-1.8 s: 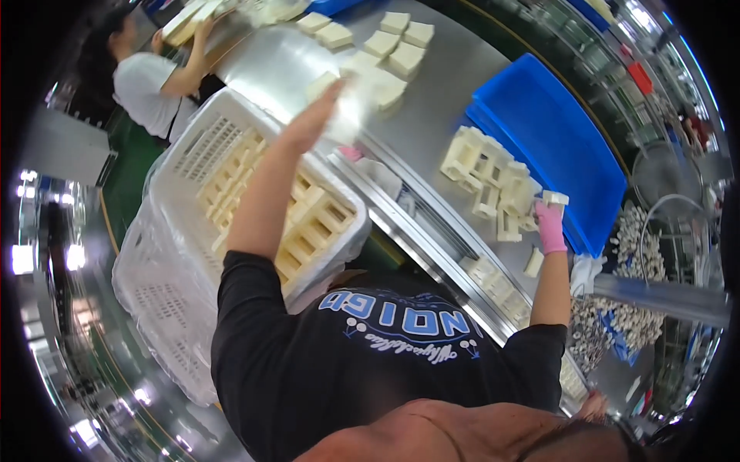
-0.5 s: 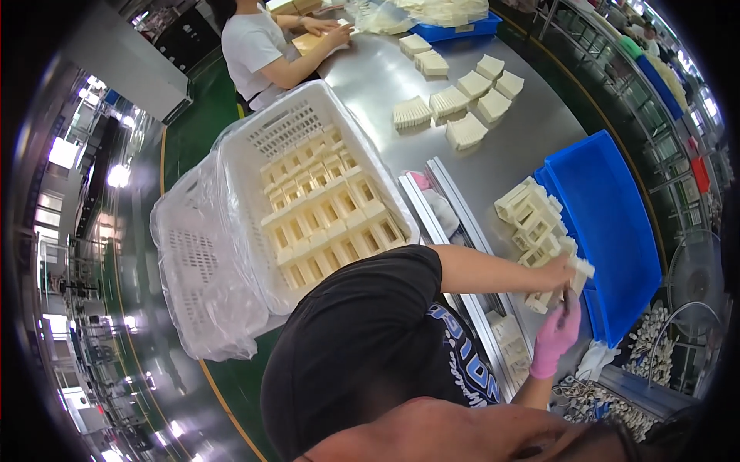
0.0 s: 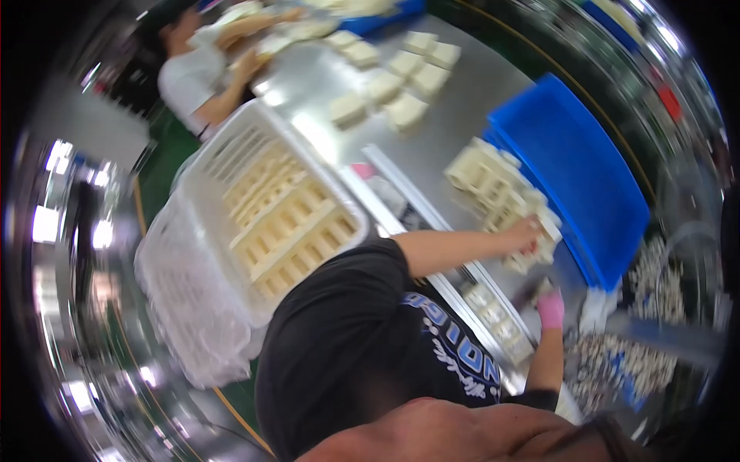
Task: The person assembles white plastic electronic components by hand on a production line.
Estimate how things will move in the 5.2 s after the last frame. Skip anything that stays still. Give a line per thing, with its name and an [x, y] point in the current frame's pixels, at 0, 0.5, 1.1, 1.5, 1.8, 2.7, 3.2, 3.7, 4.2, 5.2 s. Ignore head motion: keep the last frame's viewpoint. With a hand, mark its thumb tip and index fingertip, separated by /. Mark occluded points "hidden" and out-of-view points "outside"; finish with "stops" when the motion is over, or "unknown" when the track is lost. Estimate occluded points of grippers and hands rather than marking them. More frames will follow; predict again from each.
white plastic housing frame: [543, 229] [520, 227] [544, 252] [540, 256] [517, 269] [465, 277] [465, 277] [465, 277] [465, 277] hidden
white plastic housing frame: hidden hidden hidden hidden hidden [520, 186] [534, 223] [528, 231] [537, 232] [442, 244]
white plastic insert plate: hidden [554, 281] [538, 258] [533, 257] [514, 270] hidden hidden hidden hidden hidden
white plastic insert plate: hidden hidden hidden [555, 294] [549, 290] [538, 280] [542, 276] [522, 244] [527, 238] hidden
left hand: [538, 231]/[541, 223] [523, 220]/[522, 223] [533, 248]/[540, 243] [535, 255]/[538, 250] [523, 270]/[519, 274] [508, 206]/[522, 200] [529, 215]/[544, 207] [522, 228]/[523, 230] [526, 224]/[535, 218] [439, 230]/[448, 226]
right hand: [540, 291]/[550, 288] [554, 279]/[553, 284] [531, 267]/[552, 262] [526, 271]/[545, 256] [540, 280]/[560, 259] [538, 279]/[544, 282] [539, 280]/[544, 281] [524, 250]/[528, 248] [523, 250]/[545, 240] [448, 241]/[457, 241]

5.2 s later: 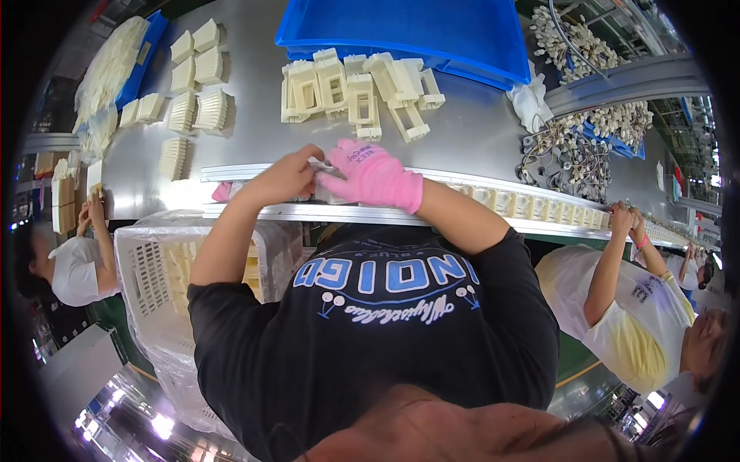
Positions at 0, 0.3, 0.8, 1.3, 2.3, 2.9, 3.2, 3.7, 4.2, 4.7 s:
white plastic housing frame: [327, 182] [346, 190] [346, 190] [346, 190] hidden hidden hidden hidden hidden hidden
stack of white plastic plates: [210, 110] [210, 110] [215, 109] [224, 107] [304, 72] [445, 128] [468, 140] [469, 142] [479, 144] [479, 144]
left hand: [316, 173]/[323, 161] [304, 153]/[316, 139] [208, 118]/[216, 87] [232, 121]/[209, 95] [306, 86]/[300, 62] [440, 134]/[439, 116] [471, 142]/[464, 141] [480, 136]/[476, 136] [413, 88]/[422, 76] [402, 117]/[407, 116]
right hand: [328, 176]/[339, 166] [369, 174]/[366, 164] [375, 179]/[374, 165] [360, 177]/[365, 169] [340, 209]/[345, 199] [451, 207]/[455, 200] [486, 199]/[491, 193] [463, 125]/[476, 112] [490, 130]/[499, 120] [500, 140]/[506, 129]

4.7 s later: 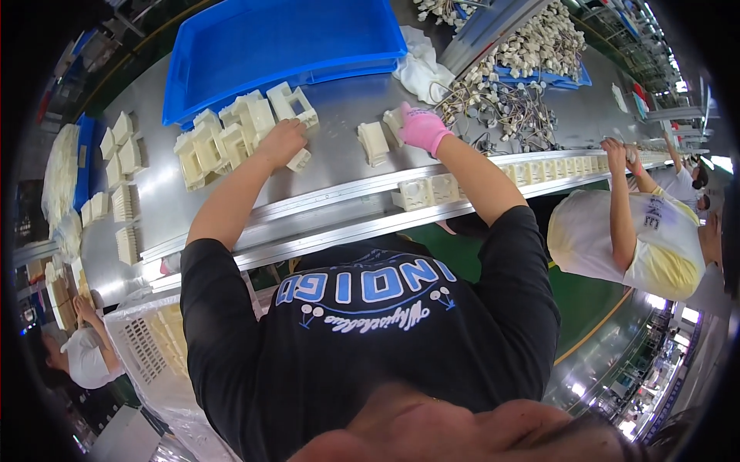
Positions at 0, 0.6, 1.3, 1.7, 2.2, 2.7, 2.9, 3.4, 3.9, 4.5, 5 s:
white plastic housing frame: [295, 156] [354, 134] [356, 117] [360, 131] [367, 206] [390, 200] stops
white plastic housing frame: [302, 109] [302, 109] [302, 109] [302, 109] [302, 109] [325, 138] [324, 146] [345, 122] [348, 113] [354, 121] [346, 206]
white plastic insert plate: hidden [370, 149] [359, 132] [361, 140] hidden hidden hidden hidden hidden hidden hidden
white plastic insert plate: hidden hidden hidden hidden hidden hidden [390, 118] [372, 138] [351, 126] [354, 130] hidden
left hand: [294, 143]/[299, 141] [346, 124]/[349, 123] [342, 121]/[352, 112] [363, 130]/[366, 123] [332, 131]/[340, 117] [332, 142]/[340, 138] [321, 138]/[327, 134] [336, 110]/[342, 117] [335, 117]/[347, 107] [352, 120]/[358, 114] [333, 139]/[339, 128]
right hand: [403, 128]/[409, 113] [375, 143]/[374, 150] [364, 141]/[371, 116] [378, 145]/[369, 119] [364, 202]/[366, 186] [391, 120]/[399, 107] [396, 126]/[402, 112] [378, 130]/[378, 131] [358, 133]/[366, 107] [363, 138]/[356, 113] [344, 198]/[344, 186]

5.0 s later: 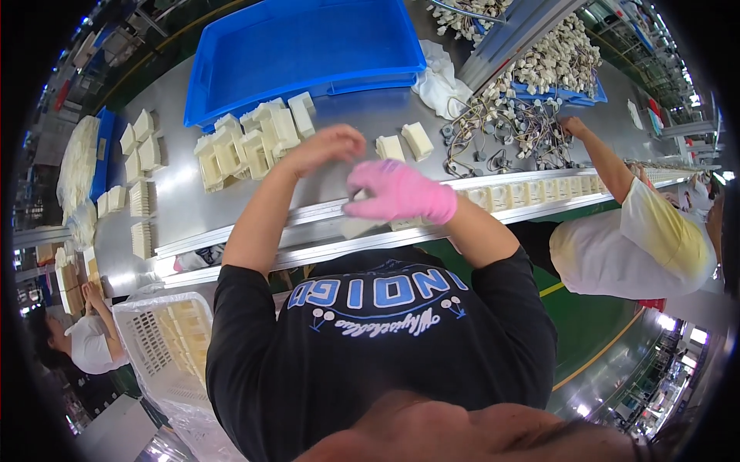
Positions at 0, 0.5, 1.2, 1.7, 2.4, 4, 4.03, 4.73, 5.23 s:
white plastic housing frame: [302, 114] [317, 108] [342, 135] [336, 136] [332, 164] [345, 225] stops
white plastic housing frame: hidden hidden hidden hidden hidden [334, 145] [336, 145] [335, 145] [323, 214]
white plastic insert plate: hidden hidden [372, 154] [346, 145] [338, 165] hidden hidden hidden hidden
white plastic insert plate: hidden hidden hidden hidden hidden [348, 172] [346, 169] [335, 154] hidden
left hand: [350, 150]/[356, 140] [316, 117]/[309, 108] [340, 126]/[345, 124] [329, 135]/[341, 127] [341, 165]/[349, 155] [326, 137]/[329, 136] [328, 139]/[331, 137] [324, 140]/[337, 136] [329, 202]/[343, 191]
right hand: [358, 209]/[358, 198] [364, 160]/[375, 145] [371, 149]/[378, 148] [350, 154]/[359, 125] [353, 157]/[343, 129] [353, 163]/[363, 165] [350, 165]/[360, 168] [336, 166]/[336, 137] [322, 202]/[316, 189]

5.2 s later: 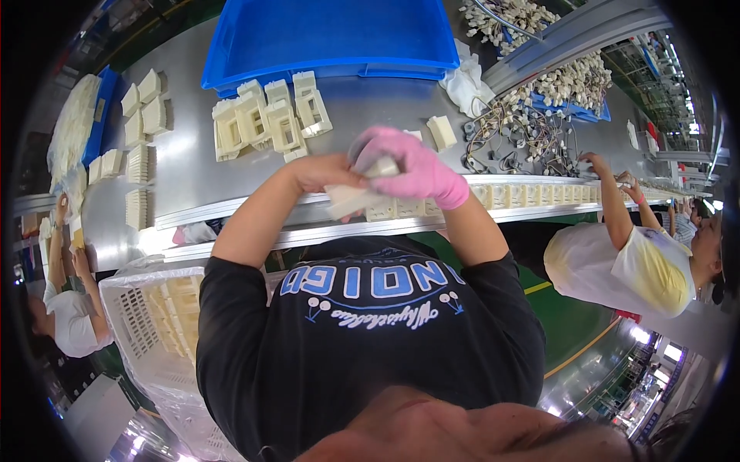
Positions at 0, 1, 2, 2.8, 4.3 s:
white plastic housing frame: [361, 191] [350, 207] stops
white plastic housing frame: [312, 112] [311, 110] [356, 113] [367, 125] [323, 210]
left hand: [366, 180]/[376, 171] [314, 112]/[324, 107] [341, 111]/[355, 106] [370, 125]/[369, 115] [283, 95]/[289, 80]
right hand: [373, 178]/[367, 164] [404, 139]/[413, 131] [368, 124]/[376, 104] [383, 132]/[379, 103] [409, 143]/[415, 132]

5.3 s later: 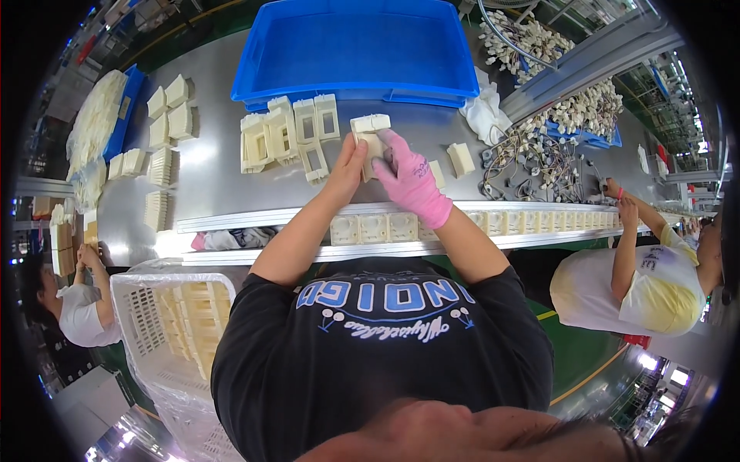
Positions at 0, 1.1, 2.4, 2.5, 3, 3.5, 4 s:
white plastic housing frame: [371, 139] [306, 227] [318, 233] [318, 233] [318, 233] [318, 233] hidden
white plastic housing frame: hidden [307, 163] [341, 127] [352, 137] [363, 133] [364, 151] [281, 227]
white plastic insert plate: hidden hidden [402, 152] [388, 156] [366, 143] [365, 155] hidden
left hand: [362, 140]/[372, 131] [289, 216]/[291, 207] [341, 122]/[339, 117] [345, 129]/[345, 128] [352, 135]/[361, 122] [372, 151]/[375, 147] [259, 184]/[264, 180]
right hand: [379, 164]/[383, 134] [291, 217]/[306, 204] [409, 151]/[414, 152] [395, 149]/[395, 157] [374, 153]/[382, 127] [390, 153]/[385, 120] [281, 222]/[284, 207]

